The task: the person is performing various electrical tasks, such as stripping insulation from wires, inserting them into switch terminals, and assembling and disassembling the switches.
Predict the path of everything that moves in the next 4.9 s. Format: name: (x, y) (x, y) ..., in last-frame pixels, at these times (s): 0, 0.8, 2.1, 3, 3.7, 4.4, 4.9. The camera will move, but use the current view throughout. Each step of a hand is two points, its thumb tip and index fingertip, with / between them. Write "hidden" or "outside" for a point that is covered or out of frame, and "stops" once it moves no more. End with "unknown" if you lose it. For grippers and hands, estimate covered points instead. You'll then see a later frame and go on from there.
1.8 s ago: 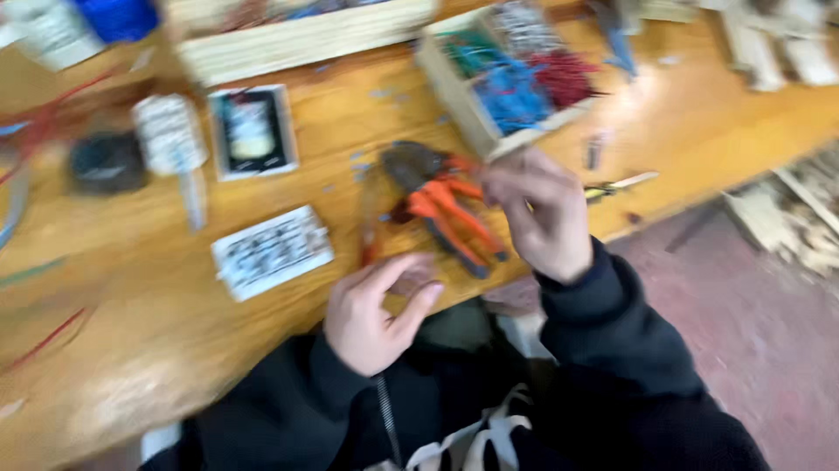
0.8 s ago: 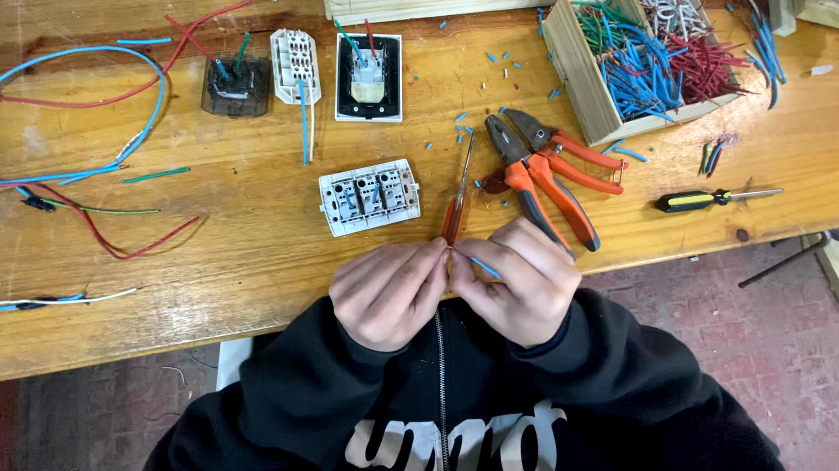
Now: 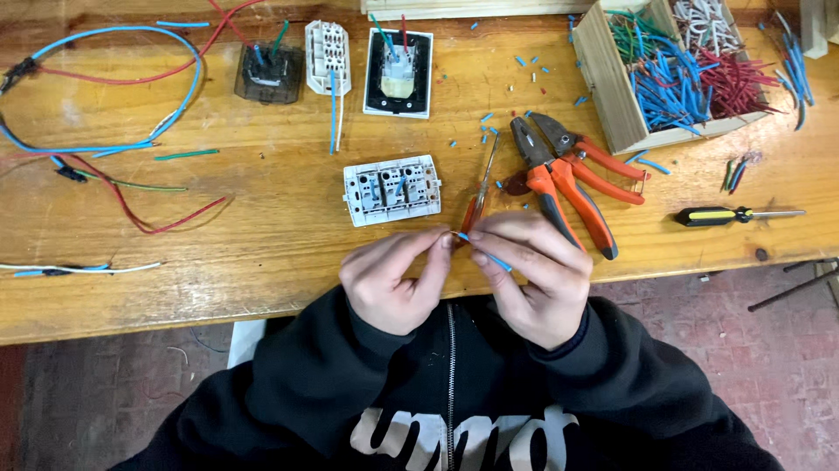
short blue wire: (488, 253) (479, 266) (506, 240) (481, 281) (487, 278) (523, 241) (523, 239)
left hand: (437, 232)/(451, 232) (448, 234)/(457, 238) (458, 230)/(468, 230) (447, 244)/(451, 248) (446, 243)/(451, 251) (477, 253)/(479, 239) (482, 255)/(482, 239)
right hand: (477, 246)/(468, 243) (469, 251)/(459, 246) (491, 228)/(489, 223) (465, 268)/(461, 269) (467, 257)/(457, 263) (505, 235)/(500, 240) (504, 236)/(500, 241)

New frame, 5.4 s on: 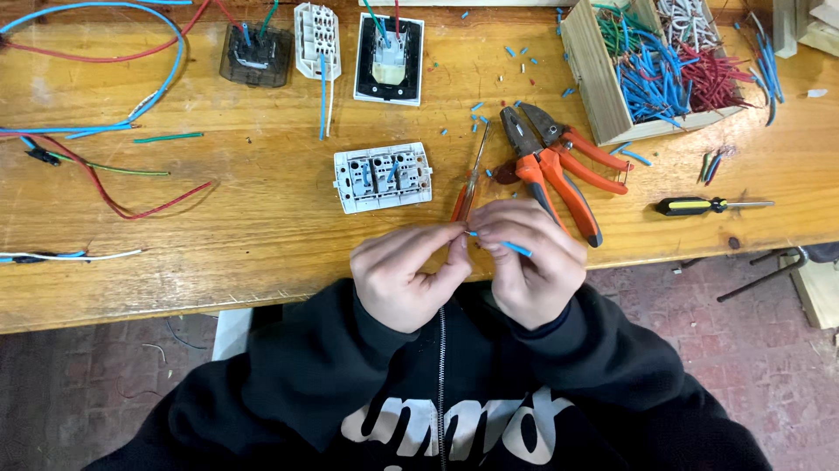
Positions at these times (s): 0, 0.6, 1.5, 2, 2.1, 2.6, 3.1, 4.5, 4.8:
short blue wire: (505, 243) (488, 273) (504, 263) (495, 166) (471, 168) (446, 170) (446, 173) hidden (431, 178)
left hand: (466, 234)/(468, 229) (465, 235)/(461, 238) (463, 234)/(466, 235) (376, 173)/(347, 136) (406, 196)/(360, 132) (399, 201)/(371, 124) (400, 201)/(377, 134) (399, 199)/(380, 139) (399, 200)/(381, 141)
right hand: (484, 229)/(475, 237) (472, 252)/(472, 260) (478, 239)/(485, 254) (483, 172)/(490, 166) (460, 176)/(468, 169) (435, 180)/(439, 172) (433, 187)/(436, 177) (431, 175)/(426, 185) (424, 186)/(416, 167)

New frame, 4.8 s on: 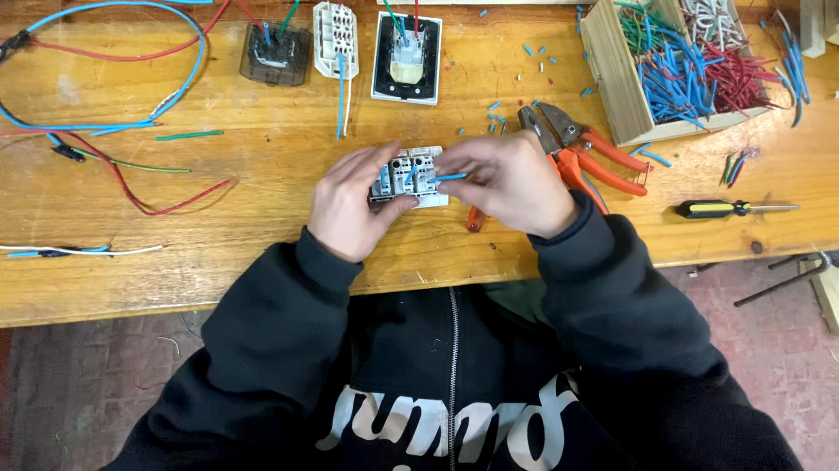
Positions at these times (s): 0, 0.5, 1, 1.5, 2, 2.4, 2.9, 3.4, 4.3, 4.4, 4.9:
short blue wire: (450, 177) (449, 172) (441, 170) (431, 176) (386, 152) (366, 143) (385, 157) (389, 164) (396, 167) stops
white triple switch module: (406, 178) (407, 179) (406, 179) (412, 180) (394, 174) (382, 171) (386, 167) stops
orange-handled screwdriver: (478, 212) (478, 212) (478, 212) (478, 212) (502, 177) (488, 229) (477, 224) (466, 225) (458, 223) stops
left hand: (417, 199)/(399, 139) (418, 200)/(399, 141) (418, 199)/(401, 139) (424, 215)/(413, 131) (416, 194)/(394, 137) (408, 182)/(385, 130) (411, 179)/(378, 125) (412, 178)/(382, 127) stops
right hand: (443, 185)/(435, 165) (436, 172)/(431, 173) (439, 179)/(433, 174) (493, 172)/(504, 151) (486, 196)/(495, 172) (484, 226)/(474, 208) (469, 222)/(459, 201) (453, 224)/(456, 209) (454, 221)/(441, 203) (465, 215)/(440, 203) (449, 223)/(444, 210)

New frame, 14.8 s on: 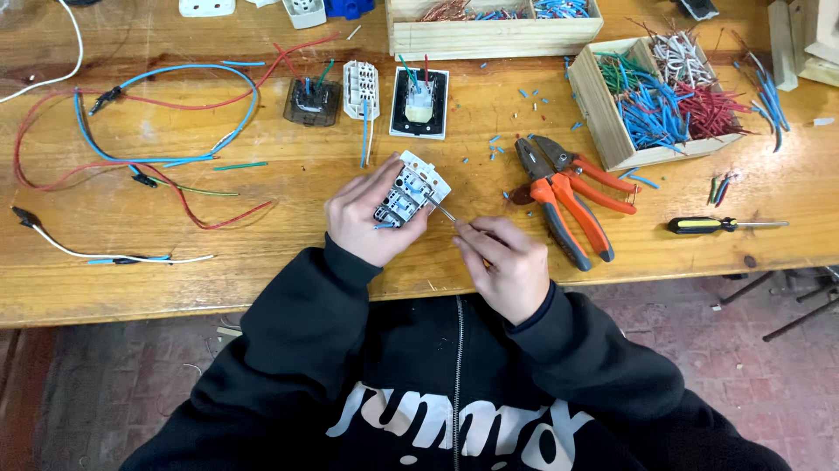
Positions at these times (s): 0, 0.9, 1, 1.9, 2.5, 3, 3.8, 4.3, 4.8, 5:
short blue wire: (416, 188) (416, 193) (404, 187) (401, 173) (418, 160) (437, 142) (433, 146) (408, 142) hidden hidden
white triple switch module: (410, 192) (411, 193) (405, 189) (439, 200) (459, 178) (476, 169) (472, 168) (447, 175) (456, 200) (459, 204)
orange-handled screwdriver: (461, 228) (462, 235) (469, 227) (484, 240) (496, 251) stops
left hand: (425, 205)/(404, 164) (432, 207)/(408, 164) (425, 200)/(397, 159) (450, 215)/(429, 164) (412, 177)/(412, 172) (413, 175)/(414, 176) (452, 228)/(429, 220) (434, 202)/(413, 170) (432, 195)/(428, 167) (440, 199)/(436, 171)
right hand: (457, 236)/(454, 230) (458, 242)/(451, 215) (465, 237)/(461, 213) (431, 239)/(443, 184) (456, 201)/(473, 154) (474, 188)/(492, 147) (456, 200)/(485, 145) (444, 212)/(477, 162) (475, 187)/(481, 164) (472, 186)/(478, 169)

